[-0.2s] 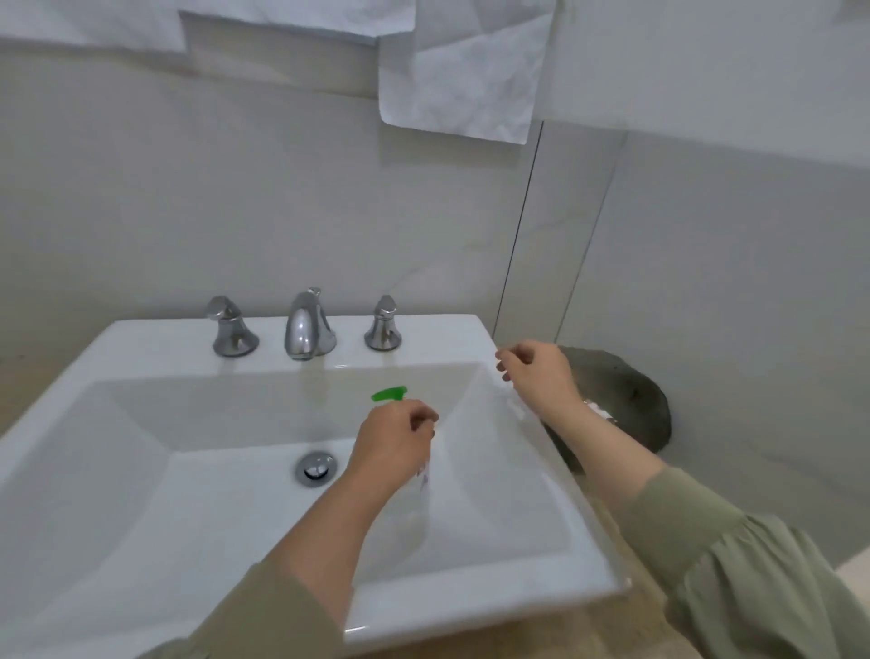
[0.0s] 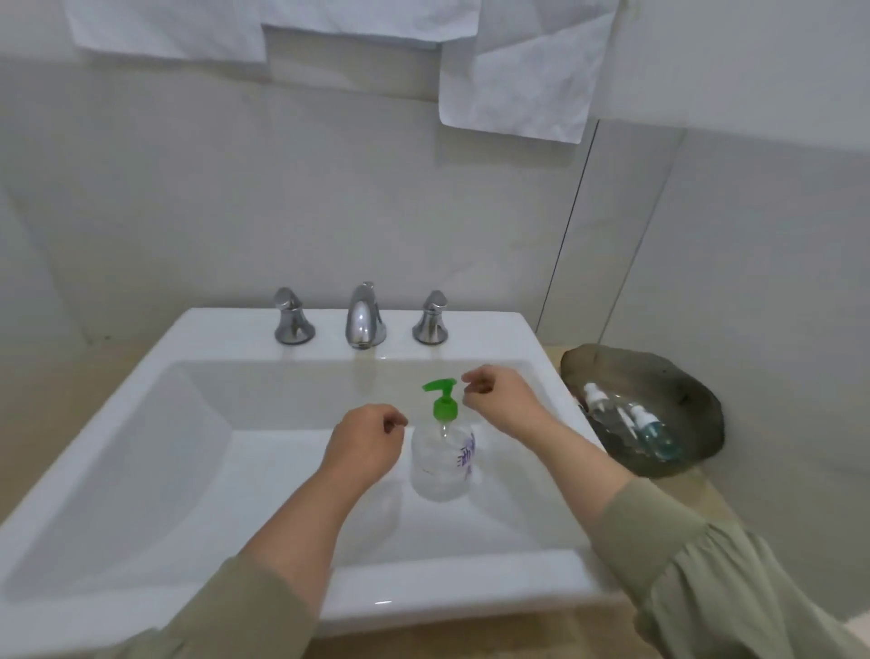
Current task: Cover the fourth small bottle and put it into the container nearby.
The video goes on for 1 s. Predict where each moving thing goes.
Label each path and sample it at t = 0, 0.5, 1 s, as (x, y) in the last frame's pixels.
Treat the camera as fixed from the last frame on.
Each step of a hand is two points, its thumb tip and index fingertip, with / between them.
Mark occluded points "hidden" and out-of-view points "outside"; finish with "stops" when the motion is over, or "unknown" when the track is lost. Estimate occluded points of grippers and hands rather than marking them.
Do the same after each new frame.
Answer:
clear soap bottle with green pump: (443, 446) (471, 358) (488, 306)
left hand: (395, 427)/(407, 423) (399, 398)/(409, 384) (424, 387)/(436, 369)
right hand: (464, 399)/(459, 387) (474, 324)/(475, 323) (487, 270)/(497, 260)

